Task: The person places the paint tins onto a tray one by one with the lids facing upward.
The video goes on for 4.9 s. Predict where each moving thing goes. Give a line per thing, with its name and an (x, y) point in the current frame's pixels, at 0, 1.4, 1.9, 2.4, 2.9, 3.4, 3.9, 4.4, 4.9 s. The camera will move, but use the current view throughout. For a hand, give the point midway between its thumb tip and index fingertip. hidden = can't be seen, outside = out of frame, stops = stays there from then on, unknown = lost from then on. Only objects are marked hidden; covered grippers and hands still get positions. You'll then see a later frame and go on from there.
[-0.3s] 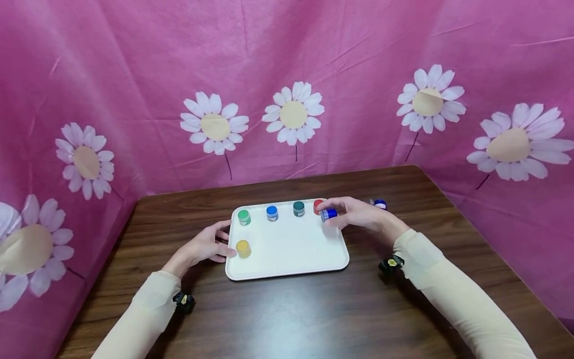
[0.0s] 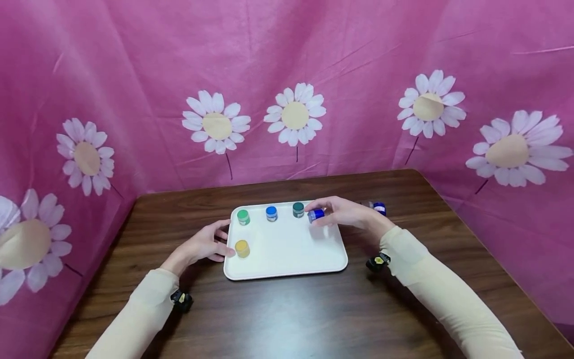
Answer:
dark blue paint tin: (317, 214) (273, 230) (272, 236) (271, 239) stops
right hand: (314, 219) (275, 237) (274, 240) (272, 243) (272, 247) (270, 247) (271, 244) (276, 242) (314, 220)

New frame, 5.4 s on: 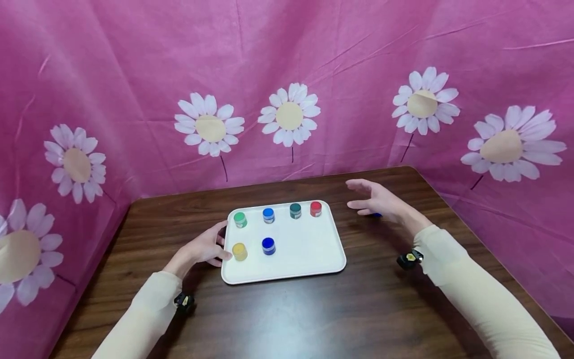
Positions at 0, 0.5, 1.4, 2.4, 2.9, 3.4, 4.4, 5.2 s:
brown paint tin: (363, 206) (363, 206) (356, 218) (356, 219) (355, 218) (353, 218) (345, 214) (336, 216)
right hand: (354, 195) (362, 201) (354, 225) (354, 225) (354, 224) (354, 217) (345, 219) (340, 221)

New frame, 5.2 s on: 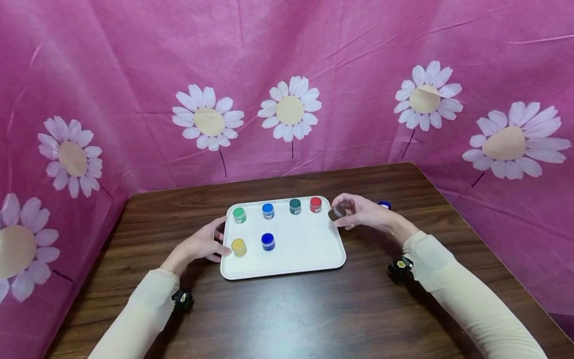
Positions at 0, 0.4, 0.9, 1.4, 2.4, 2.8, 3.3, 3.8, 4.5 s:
brown paint tin: (337, 212) (333, 212) (322, 216) (312, 223) (307, 233) stops
right hand: (341, 218) (336, 217) (325, 221) (314, 228) (309, 240) (308, 242) (308, 240) stops

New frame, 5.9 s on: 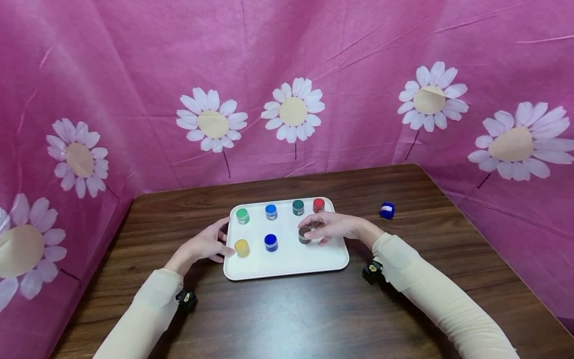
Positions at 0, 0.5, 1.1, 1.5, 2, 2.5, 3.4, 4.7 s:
right hand: (308, 234) (319, 227) (371, 202) (390, 200) (390, 207) (388, 210) stops

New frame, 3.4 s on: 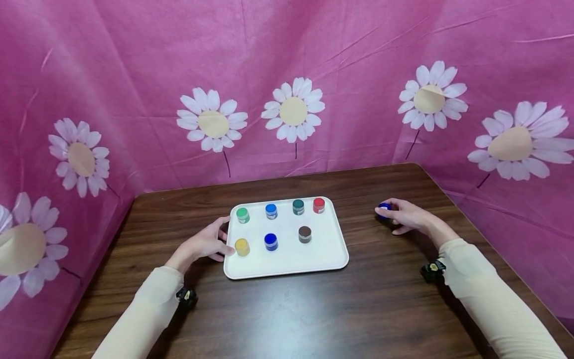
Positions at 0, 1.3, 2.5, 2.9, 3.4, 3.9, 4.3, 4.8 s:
dark blue paint tin: (385, 210) (386, 212) (344, 218) (337, 221) (332, 223) (329, 227) stops
right hand: (385, 210) (389, 212) (345, 221) (340, 225) (335, 226) (332, 231) stops

